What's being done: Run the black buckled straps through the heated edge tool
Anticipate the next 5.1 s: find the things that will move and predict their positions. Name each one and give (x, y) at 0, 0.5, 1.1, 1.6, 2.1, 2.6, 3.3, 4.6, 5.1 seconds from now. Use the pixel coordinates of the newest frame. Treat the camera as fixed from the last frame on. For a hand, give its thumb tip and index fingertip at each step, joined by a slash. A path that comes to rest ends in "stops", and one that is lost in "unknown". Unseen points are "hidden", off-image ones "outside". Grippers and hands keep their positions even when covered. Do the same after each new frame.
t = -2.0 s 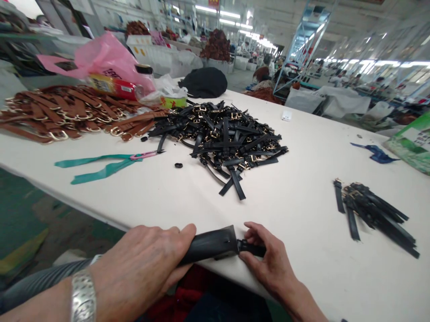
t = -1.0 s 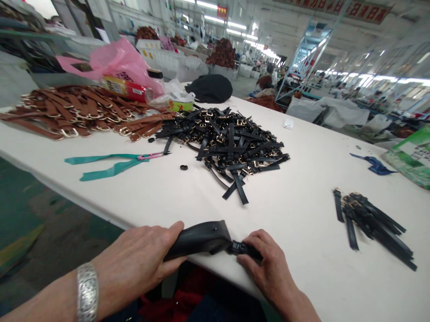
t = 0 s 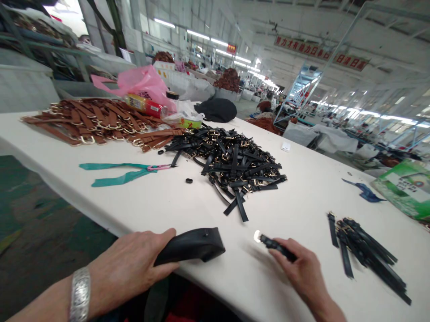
black handheld edge tool: (191, 246) (167, 232) (172, 237) (197, 241) (199, 242) (199, 241) (221, 245) (208, 242) (222, 236)
black buckled strap: (241, 206) (241, 206) (240, 251) (240, 257) (240, 256) (243, 260) (251, 267) (249, 267) (247, 265)
left hand: (172, 259)/(171, 252) (145, 245)/(142, 244) (150, 253)/(149, 247) (183, 254)/(179, 250) (184, 255)/(180, 249) (182, 255)/(181, 247) (204, 252)/(203, 248) (192, 251)/(187, 248) (206, 246)/(204, 239)
right hand: (273, 251)/(272, 244) (247, 204)/(250, 194) (249, 255)/(236, 246) (231, 257)/(230, 250) (234, 256)/(230, 252) (242, 264)/(240, 261) (246, 268)/(243, 262) stops

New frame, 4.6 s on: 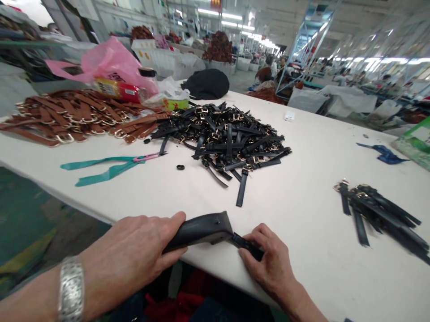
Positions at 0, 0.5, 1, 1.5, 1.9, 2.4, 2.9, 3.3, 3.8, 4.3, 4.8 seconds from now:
black handheld edge tool: (200, 230) (215, 221) (218, 227) (212, 229) (211, 213) (185, 236) (185, 248) (180, 238) (190, 243) (181, 241) (187, 241)
black buckled strap: (250, 248) (248, 246) (252, 245) (251, 245) (242, 244) (241, 244) (241, 253) (238, 249) (238, 249) (233, 248) (235, 250)
left hand: (181, 242)/(176, 239) (197, 235)/(195, 227) (202, 238)/(201, 230) (192, 242)/(191, 235) (198, 225)/(193, 215) (168, 252)/(163, 246) (164, 265)/(164, 258) (161, 253)/(160, 247) (166, 256)/(169, 248) (157, 255)/(156, 252) (162, 252)/(163, 247)
right hand: (246, 251)/(243, 247) (246, 249)/(244, 247) (246, 247)/(246, 245) (247, 249)/(245, 246) (246, 251)/(243, 245) (243, 245)/(238, 247) (236, 256)/(232, 250) (234, 255)/(228, 241) (233, 252)/(225, 241) (237, 253)/(221, 245) (236, 254)/(221, 244)

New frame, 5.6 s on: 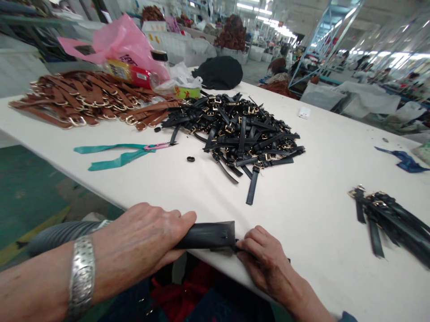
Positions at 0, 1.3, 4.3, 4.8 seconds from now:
black handheld edge tool: (205, 236) (204, 237) hidden (179, 227)
black buckled strap: (247, 249) (251, 248) outside outside
black buckled strap: (253, 186) (253, 186) (263, 184) (242, 239)
left hand: (181, 242)/(183, 234) (181, 252)/(181, 245) unknown
right hand: (245, 253)/(238, 253) (242, 253)/(249, 256) (266, 191)/(261, 178) (239, 241)/(232, 227)

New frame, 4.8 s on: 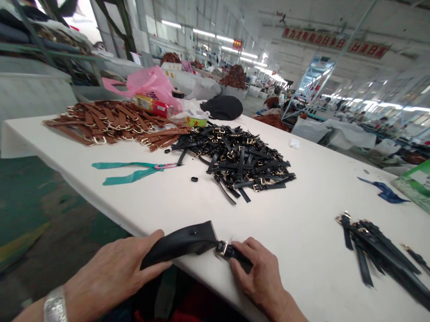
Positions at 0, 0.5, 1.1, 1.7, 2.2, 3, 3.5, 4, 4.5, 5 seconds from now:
black handheld edge tool: (181, 243) (188, 247) (197, 253) (192, 253) (209, 239) (197, 237) (213, 236) (191, 249) (205, 255) (192, 255)
black buckled strap: (240, 257) (244, 255) (244, 258) (245, 261) (249, 261) (248, 262) (249, 261) (246, 268) (252, 271) (248, 269)
right hand: (236, 261)/(230, 246) (230, 256)/(223, 246) (232, 259)/(227, 252) (244, 268)/(236, 256) (244, 268)/(240, 256) (243, 268)/(238, 257) (242, 266)/(239, 259) (245, 272)/(239, 265) (247, 274)/(242, 268) (236, 271)/(231, 263)

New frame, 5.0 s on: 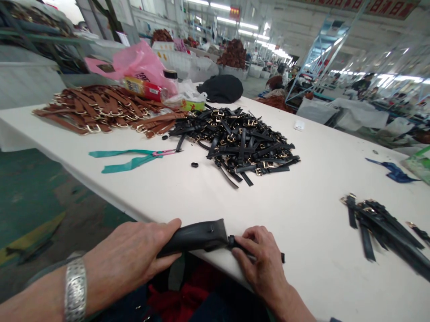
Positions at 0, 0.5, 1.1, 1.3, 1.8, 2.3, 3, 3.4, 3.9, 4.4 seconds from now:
black handheld edge tool: (193, 237) (195, 238) (199, 236) (210, 230) (195, 232) (204, 221) (210, 229) (205, 241) (224, 234) (220, 243)
left hand: (175, 249)/(174, 243) (175, 250)/(176, 241) (178, 246)/(179, 239) (191, 238)/(189, 231) (179, 239)/(176, 235) (189, 232)/(184, 225) (192, 238)/(189, 234) (181, 252)/(183, 244) (200, 241)/(198, 236) (187, 243)/(200, 244)
right hand: (238, 250)/(233, 243) (239, 247)/(238, 252) (237, 231)/(236, 237) (240, 230)/(239, 236) (248, 255)/(242, 245) (248, 252)/(241, 244) (247, 251)/(243, 246) (248, 252)/(242, 244) (248, 255)/(245, 247) (249, 253)/(245, 247)

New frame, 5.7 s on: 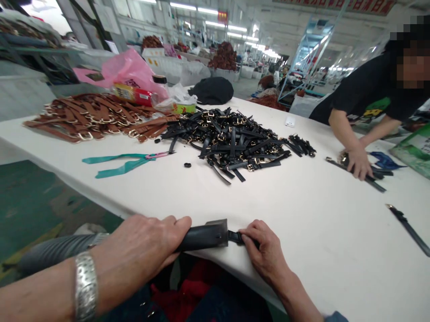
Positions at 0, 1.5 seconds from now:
black handheld edge tool: (202, 237) (190, 227)
left hand: (173, 242)/(183, 237) (171, 237)/(170, 232)
right hand: (246, 236)/(238, 235) (244, 246)/(238, 238)

